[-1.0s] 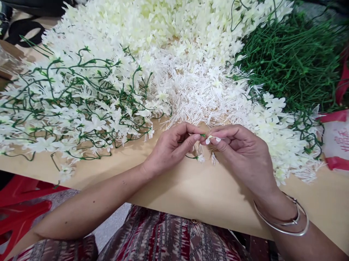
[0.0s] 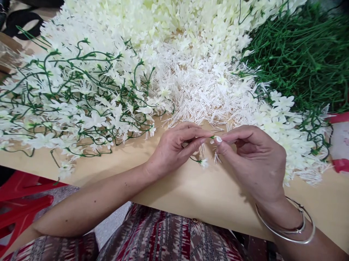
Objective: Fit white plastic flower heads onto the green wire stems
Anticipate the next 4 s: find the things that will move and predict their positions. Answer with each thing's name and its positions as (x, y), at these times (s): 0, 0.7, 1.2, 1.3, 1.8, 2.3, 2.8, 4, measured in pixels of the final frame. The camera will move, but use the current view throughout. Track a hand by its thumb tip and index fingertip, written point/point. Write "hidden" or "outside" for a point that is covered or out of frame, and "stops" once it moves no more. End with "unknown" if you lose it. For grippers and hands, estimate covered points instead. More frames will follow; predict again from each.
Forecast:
left hand: (208, 141)/(214, 140) (209, 139)/(207, 143) (213, 139)/(208, 139) (215, 139)/(207, 140) (216, 137)/(207, 139) (214, 140)/(208, 141) (211, 138)/(212, 137) (215, 138)/(204, 139)
right hand: (214, 141)/(219, 143) (210, 144)/(212, 150) (208, 142)/(217, 142) (207, 143)/(215, 144) (208, 140)/(216, 144) (203, 143)/(212, 145) (204, 138)/(220, 139) (211, 139)/(218, 139)

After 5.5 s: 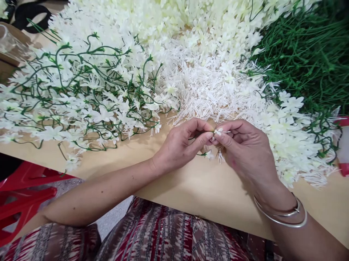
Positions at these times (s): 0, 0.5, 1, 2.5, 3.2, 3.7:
green wire stem: (200, 154) (198, 153) (196, 153) (198, 148) (195, 149) (193, 152)
white plastic flower head: (218, 133) (215, 132) (215, 133) (210, 133) (212, 125) (212, 131)
left hand: (220, 135)/(211, 136) (216, 132)/(209, 132) (218, 133)/(212, 131) (217, 131)/(205, 135) (210, 123)/(203, 126) (217, 133)/(206, 134)
right hand: (212, 134)/(217, 133) (208, 144)/(222, 115) (216, 137)/(215, 134) (211, 133)/(210, 134) (219, 135)/(221, 130) (215, 140)/(210, 134)

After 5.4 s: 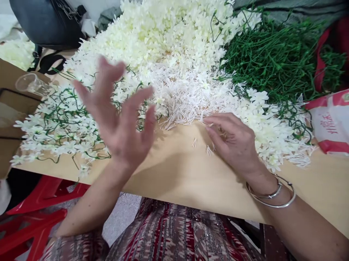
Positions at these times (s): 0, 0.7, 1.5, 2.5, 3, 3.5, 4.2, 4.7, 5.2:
green wire stem: hidden hidden hidden (203, 129) (202, 138) (188, 143) stops
white plastic stamen piece: hidden hidden hidden hidden (219, 115) (215, 116) (210, 122) (208, 122) hidden
right hand: (207, 130)/(202, 124) (199, 131)/(201, 134) (192, 134)/(191, 127) (214, 121)/(208, 118) (222, 117)/(220, 118) (223, 116)/(224, 115) (213, 122)/(219, 116) (213, 125)/(212, 125) (201, 134)/(198, 139)

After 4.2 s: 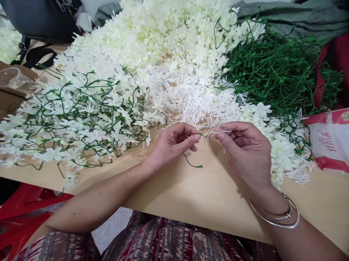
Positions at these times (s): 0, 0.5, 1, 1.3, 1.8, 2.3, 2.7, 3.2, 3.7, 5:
white plastic stamen piece: (211, 133) (209, 134) hidden hidden hidden hidden (205, 138) (207, 138) hidden hidden
white plastic flower head: hidden hidden hidden hidden (222, 65) (204, 120) (194, 132) (190, 132) (204, 140) (206, 140)
left hand: (203, 139)/(198, 139) (198, 137)/(202, 131) (211, 83)/(218, 77) (202, 74)/(207, 71) (219, 66)/(216, 81) (206, 118)/(192, 122) (200, 131)/(190, 131) (202, 134)/(190, 135) (203, 139)/(198, 137) (209, 140)/(198, 143)
right hand: (214, 134)/(221, 128) (214, 137)/(213, 137) (201, 145)/(197, 150) (199, 144)/(195, 149) (201, 143)/(198, 149) (206, 142)/(204, 147) (209, 141)/(207, 142) (210, 141)/(209, 141) (204, 144)/(205, 137) (212, 140)/(212, 141)

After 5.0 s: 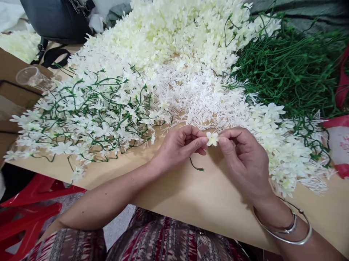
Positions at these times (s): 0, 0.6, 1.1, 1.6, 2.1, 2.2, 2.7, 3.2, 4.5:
green wire stem: (191, 159) (191, 159) (191, 159) (191, 159) (191, 159) (191, 159) (191, 159) (191, 159) (195, 166)
white plastic flower head: (212, 139) (210, 140) (197, 131) (201, 132) (202, 129) (201, 129) (208, 136) (212, 142) (225, 127)
left hand: (215, 140)/(203, 143) (219, 147)/(208, 149) (206, 133)/(188, 136) (204, 131)/(198, 129) (203, 130)/(199, 129) (203, 130)/(199, 129) (206, 136)/(208, 133) (211, 144)/(217, 141) (206, 146)/(207, 144)
right hand: (218, 140)/(218, 141) (213, 146)/(211, 145) (249, 126)/(252, 112) (218, 136)/(214, 137) (226, 136)/(221, 134) (223, 139)/(220, 134) (215, 141)/(220, 142) (216, 142)/(217, 146) (228, 131)/(232, 131)

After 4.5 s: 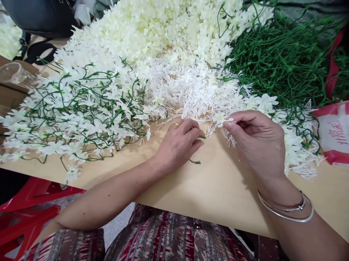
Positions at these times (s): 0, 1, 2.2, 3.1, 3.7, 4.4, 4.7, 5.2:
green wire stem: (191, 160) (190, 158) (191, 161) (188, 164) stops
white plastic stamen piece: (214, 128) hidden hidden (215, 136) (218, 175) stops
white plastic flower head: (220, 120) (211, 133) (211, 134) (210, 135) (215, 173) stops
white plastic stamen piece: hidden hidden hidden hidden (208, 125) (245, 141) (225, 129) (212, 120)
white plastic flower head: hidden hidden hidden hidden hidden hidden (201, 119) (193, 114)
left hand: (202, 140)/(202, 138) (212, 135)/(202, 137) (211, 135)/(205, 139) (206, 142)/(199, 145) (193, 129)/(195, 126) (215, 118)/(214, 121) (197, 117)/(192, 122) (196, 114)/(186, 117)
right hand: (223, 123)/(226, 123) (209, 133)/(210, 135) (209, 133)/(209, 135) (223, 124)/(224, 121) (215, 128)/(211, 133) (252, 143)/(249, 143) (234, 132)/(236, 131) (219, 119)/(219, 117)

